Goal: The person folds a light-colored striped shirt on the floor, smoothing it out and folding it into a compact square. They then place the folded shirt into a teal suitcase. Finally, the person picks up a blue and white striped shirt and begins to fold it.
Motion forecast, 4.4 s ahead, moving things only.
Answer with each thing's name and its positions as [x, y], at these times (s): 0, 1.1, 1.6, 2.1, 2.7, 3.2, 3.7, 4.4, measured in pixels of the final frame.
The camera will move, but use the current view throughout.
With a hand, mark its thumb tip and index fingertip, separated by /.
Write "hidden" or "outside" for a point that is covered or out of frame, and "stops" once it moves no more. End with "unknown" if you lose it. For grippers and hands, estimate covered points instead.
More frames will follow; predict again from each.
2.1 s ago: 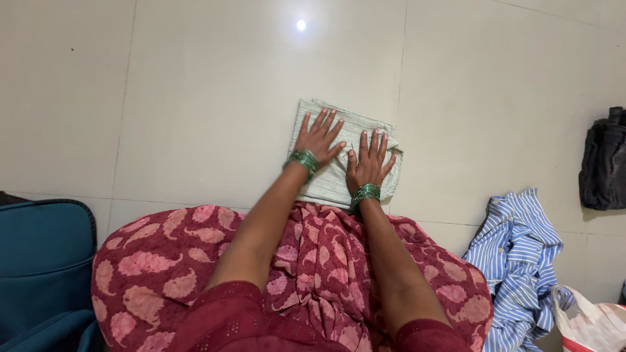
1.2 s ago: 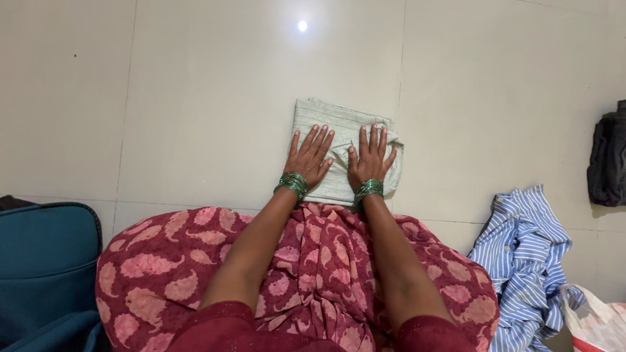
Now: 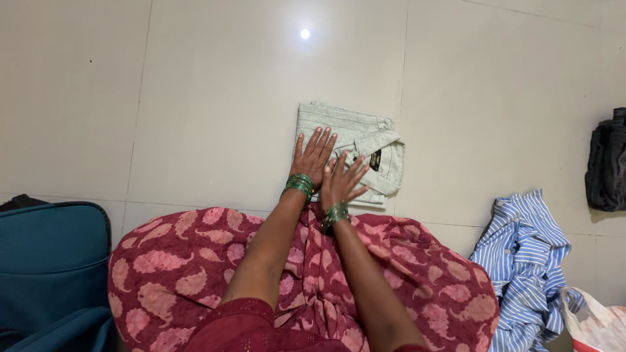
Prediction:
pale green striped shirt: [348, 154] [338, 127] [342, 127] [342, 127] [342, 127] [342, 127] [342, 127] [339, 138]
teal duffel suitcase: [54, 278] [54, 278] [54, 278] [19, 278] [13, 246] [80, 114] [156, 53] [135, 76]
left hand: [334, 158]/[335, 133] [320, 179]/[322, 160] [57, 238]/[53, 208] [22, 223]/[14, 225] [60, 122]/[51, 130] [247, 80]/[237, 72] [325, 89]/[323, 70] [320, 175]/[301, 149]
right hand: [331, 164]/[349, 150] [334, 186]/[330, 162] [335, 188]/[331, 167] [337, 188]/[331, 167] [337, 187]/[334, 166] [340, 188]/[338, 166] [332, 188]/[329, 174] [375, 147]/[386, 131]

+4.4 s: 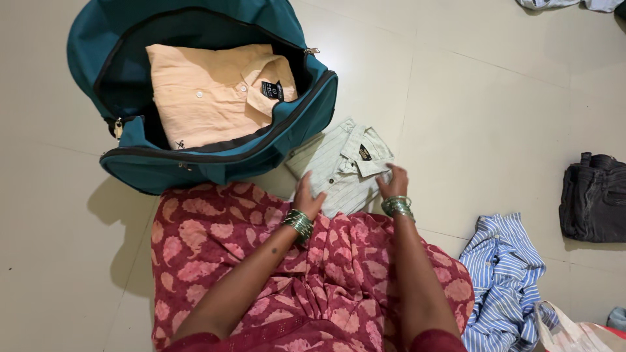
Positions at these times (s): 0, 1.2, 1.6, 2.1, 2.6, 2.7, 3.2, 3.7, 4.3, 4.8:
pale green striped shirt: [344, 168] [357, 180] [359, 180] [359, 179] [358, 180] [358, 180] [359, 181] [361, 177] [421, 145] [271, 20]
left hand: [325, 193]/[311, 170] [329, 177]/[314, 166] [331, 184]/[317, 167] [327, 179]/[318, 172] [327, 181]/[315, 174] [328, 181]/[316, 174] [328, 181]/[319, 172] [329, 179]/[325, 171] [359, 153]/[352, 141] [189, 29]/[184, 10]
right hand: [375, 178]/[386, 165] [390, 188]/[394, 188] [390, 187]/[394, 187] [393, 187]/[395, 188] [391, 187]/[394, 188] [389, 188]/[393, 189] [389, 188]/[393, 187] [391, 190]/[396, 185] [469, 163]/[482, 165] [338, 20]/[344, 9]

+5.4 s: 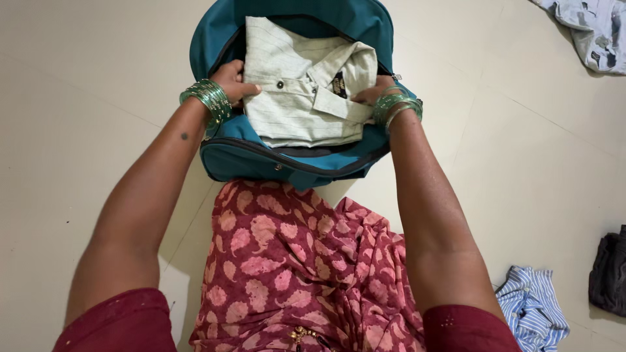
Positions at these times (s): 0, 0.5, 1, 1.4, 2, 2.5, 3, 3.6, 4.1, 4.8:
pale green striped shirt: [307, 86] [304, 91] [305, 95] [304, 97] [307, 96] [305, 102] [33, 269] stops
teal duffel suitcase: [296, 96] [296, 96] [296, 96] [296, 96] [314, 93] [314, 96] [306, 99] [197, 102] [60, 201] [85, 227]
left hand: [258, 91]/[247, 71] [274, 114]/[280, 55] [281, 137]/[297, 74] [283, 140]/[298, 78] [248, 5]/outside [238, 13]/[230, 6] [209, 43]/[204, 37] [65, 86]/[55, 82] [123, 138]/[117, 131] [62, 244]/[47, 229]
right hand: [353, 99]/[359, 87] [355, 100]/[368, 64] [324, 142]/[319, 78] [324, 145]/[322, 79] [329, 147]/[327, 84] [331, 153]/[324, 91] [298, 173]/[290, 137] [252, 153]/[238, 149] [118, 287]/[96, 294] [181, 313]/[135, 317]

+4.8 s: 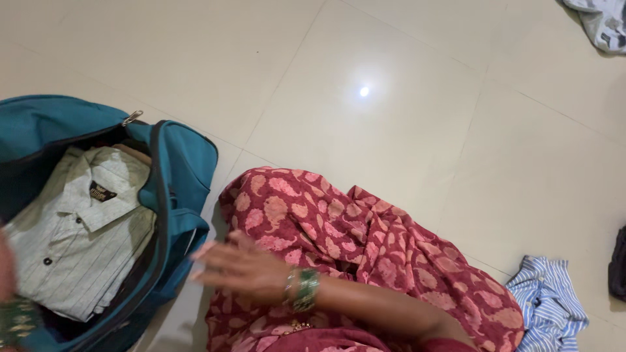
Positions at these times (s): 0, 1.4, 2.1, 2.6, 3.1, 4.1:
blue and white striped shirt: [548, 303] [547, 329] [446, 245] [409, 203] [306, 126] [382, 202]
left hand: [141, 209]/[130, 196] [477, 316]/[475, 297] [419, 196]/[421, 195] [342, 130]/[341, 134] [391, 120]/[395, 98] [345, 168]/[343, 163]
right hand: [227, 280]/[193, 278] [589, 316]/[586, 306] [481, 303]/[525, 280] [501, 230]/[500, 218] [407, 204]/[422, 172] [456, 226]/[462, 230]

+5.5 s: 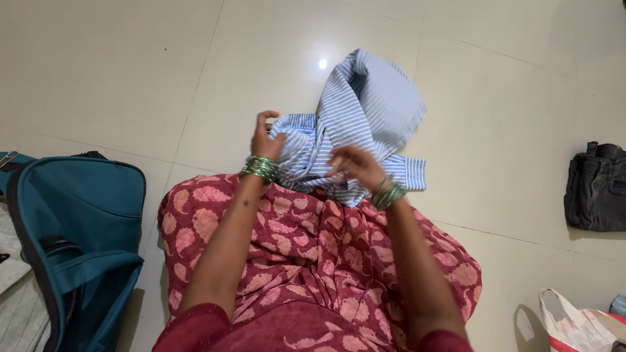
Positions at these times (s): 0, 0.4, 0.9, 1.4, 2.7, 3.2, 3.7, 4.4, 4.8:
blue and white striped shirt: [352, 132] [366, 127] [363, 145] [358, 138] [373, 65] [356, 112] [354, 119] [353, 115] [351, 114]
left hand: [286, 136]/[276, 117] [338, 164]/[355, 149] [314, 156]/[323, 148] [328, 88]/[333, 74] [271, 0]/outside [290, 125]/[294, 112] [277, 136]/[269, 149] [275, 135]/[272, 132] [287, 144]/[282, 133]
right hand: [339, 162]/[332, 150] [341, 179]/[355, 155] [403, 169]/[389, 154] [434, 129]/[444, 103] [530, 16]/[516, 10] [435, 167]/[437, 164] [413, 185]/[413, 186] [418, 177]/[422, 175] [420, 176]/[426, 171]

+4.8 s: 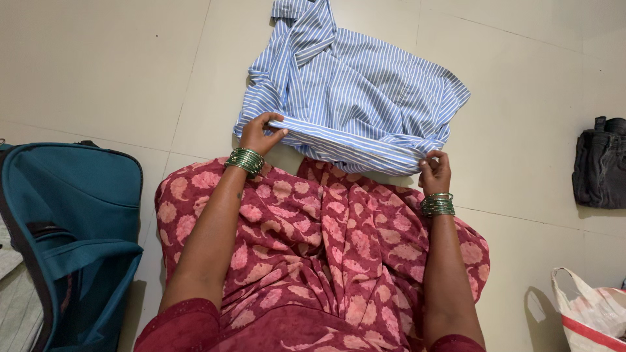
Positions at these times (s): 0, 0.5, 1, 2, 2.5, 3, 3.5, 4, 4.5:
left hand: [285, 131]/[280, 120] [283, 133]/[284, 122] [286, 130]/[281, 123] [294, 129]/[290, 126] [290, 127]/[285, 124] [283, 117]/[278, 116] [275, 111]/[271, 111] [279, 114]/[272, 113] [278, 124]/[275, 117]
right hand: [422, 161]/[429, 156] [418, 164]/[415, 157] [407, 168]/[410, 165] [333, 146]/[337, 134] [311, 146]/[315, 145] [381, 172]/[375, 157] [392, 174]/[395, 169] [425, 170]/[422, 173] [413, 166]/[416, 165]

